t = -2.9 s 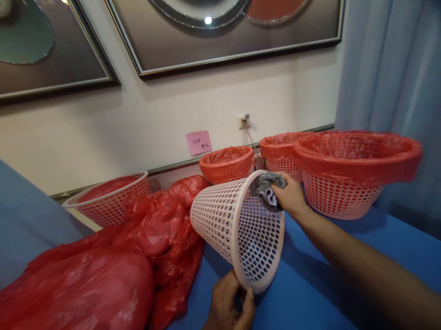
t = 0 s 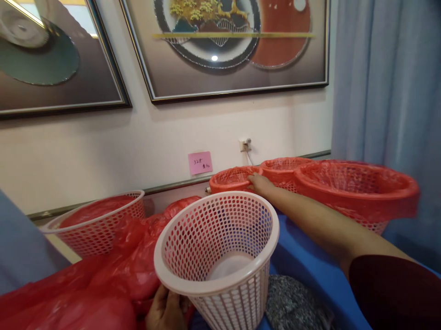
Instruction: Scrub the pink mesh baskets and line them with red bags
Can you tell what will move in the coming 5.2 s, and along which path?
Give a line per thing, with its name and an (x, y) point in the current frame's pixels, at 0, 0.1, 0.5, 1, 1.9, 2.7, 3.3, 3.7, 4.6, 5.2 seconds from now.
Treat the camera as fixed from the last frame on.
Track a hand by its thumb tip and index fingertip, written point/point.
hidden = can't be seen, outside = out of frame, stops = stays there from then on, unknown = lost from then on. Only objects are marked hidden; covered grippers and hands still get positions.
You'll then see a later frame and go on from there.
pale pink mesh basket: (222, 258) (222, 258) (225, 263) (253, 248) (259, 238) stops
red plastic bag: (172, 329) (172, 329) (172, 329) (172, 329) outside outside outside outside outside outside
pink mesh basket with red liner: (235, 181) (235, 180) (237, 182) (244, 179) stops
left hand: (185, 279)/(180, 278) (184, 280)/(179, 279) (188, 280)/(183, 288) (217, 284)/(219, 279) outside outside outside/(144, 321) outside unknown
right hand: (246, 188)/(247, 182) (247, 188)/(248, 182) (252, 193)/(250, 180) (290, 259)/(288, 248) outside outside outside (250, 325)/(242, 329) (250, 306)/(244, 321) (250, 303)/(247, 318)

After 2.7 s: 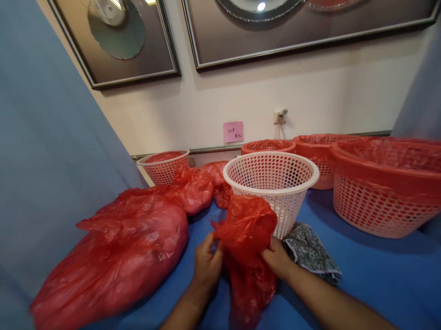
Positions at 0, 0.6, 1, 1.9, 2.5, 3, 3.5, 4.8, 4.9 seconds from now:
red plastic bag: (245, 252) (235, 256) (244, 258) (199, 288) (208, 287) (199, 278) (220, 287) (204, 280) (203, 281)
left hand: (224, 239)/(220, 230) (199, 228)/(189, 213) (230, 262)/(224, 238) unknown
right hand: (251, 245)/(245, 248) (246, 249)/(239, 253) (252, 238)/(246, 241) (255, 231)/(249, 238) (255, 230)/(251, 238) (253, 234)/(252, 248) (249, 272)/(253, 268) (254, 254)/(256, 255) (252, 256)/(252, 255)

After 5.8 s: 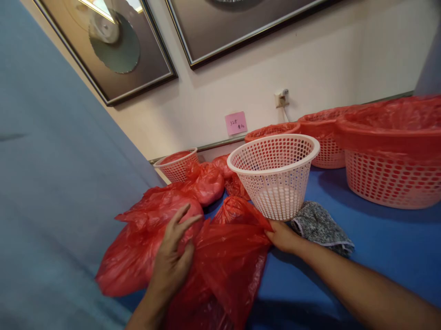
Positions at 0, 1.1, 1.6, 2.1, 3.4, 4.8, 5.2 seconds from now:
pale pink mesh basket: (275, 175) (275, 175) (275, 175) (275, 175) (275, 175) (275, 175) (259, 182)
red plastic bag: (224, 266) (214, 247) (212, 286) (194, 167) (256, 157) (255, 154) (258, 149)
left hand: (192, 237)/(199, 226) (139, 317)/(135, 313) (166, 309)/(166, 309) unknown
right hand: (263, 233)/(255, 228) (267, 233)/(271, 236) (252, 243)/(250, 237) (271, 127)/(271, 126) (254, 134)/(254, 132) (301, 161)/(291, 154) (297, 167)/(281, 162)

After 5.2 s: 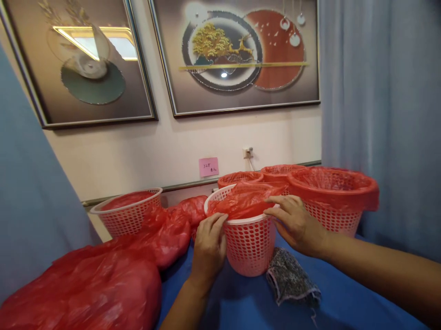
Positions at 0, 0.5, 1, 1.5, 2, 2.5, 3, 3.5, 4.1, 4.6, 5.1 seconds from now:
pale pink mesh basket: (247, 235) (238, 232) (237, 233) (239, 233) (239, 234) (236, 237) (239, 235) (219, 230) (220, 227) (220, 226) (226, 229)
red plastic bag: (244, 202) (238, 203) (239, 204) (242, 207) (242, 208) (238, 210) (244, 206) (225, 203) (228, 202) (232, 202) (233, 205)
left hand: (220, 230)/(228, 216) (223, 224)/(231, 218) (219, 224)/(225, 222) (221, 220)/(222, 214) (211, 218)/(211, 220) (204, 226)/(207, 218) (216, 226)/(224, 212) (238, 244)/(236, 226) (236, 235)/(239, 224) (238, 239)/(243, 218) (224, 231)/(222, 248)
right hand: (277, 218)/(265, 214) (261, 211)/(253, 207) (255, 218)/(250, 212) (271, 229)/(268, 232) (267, 242)/(258, 237) (255, 228)/(252, 228) (286, 207)/(270, 199) (253, 229)/(242, 216) (257, 212)/(253, 215) (253, 212)/(250, 213) (263, 206)/(257, 200)

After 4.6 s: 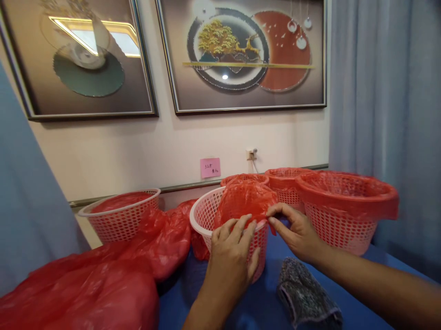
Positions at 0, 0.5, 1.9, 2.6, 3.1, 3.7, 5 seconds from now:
pale pink mesh basket: (233, 234) (240, 237) (243, 241) (243, 240) (240, 241) (237, 244) (253, 245)
red plastic bag: (245, 205) (246, 209) (246, 208) (244, 210) (243, 210) (239, 210) (256, 211)
left hand: (252, 248)/(257, 224) (240, 241)/(238, 260) (206, 236)/(212, 238) (209, 220)/(206, 217) (208, 221)/(206, 221) (203, 222)/(199, 216) (236, 236)/(235, 240)
right hand: (271, 218)/(267, 219) (277, 210)/(269, 204) (282, 228)/(266, 217) (272, 238)/(268, 227) (272, 241)/(267, 244) (267, 227)/(256, 230) (271, 244)/(257, 231)

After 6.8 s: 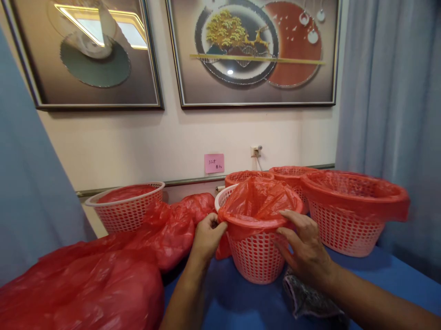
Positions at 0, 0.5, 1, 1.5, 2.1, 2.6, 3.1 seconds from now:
pale pink mesh basket: (257, 238) (258, 237) (258, 238) (261, 239) (265, 243) (265, 244) (272, 240)
left hand: (226, 224)/(221, 227) (226, 223)/(220, 228) (226, 224)/(221, 228) (226, 223)/(222, 229) (234, 223)/(237, 219) (250, 217)/(256, 211) (231, 227)/(240, 221)
right hand: (280, 237)/(277, 232) (292, 231)/(288, 229) (275, 238)/(263, 218) (301, 216)/(290, 218) (295, 234)/(287, 215) (287, 219)/(279, 207) (286, 213)/(276, 208)

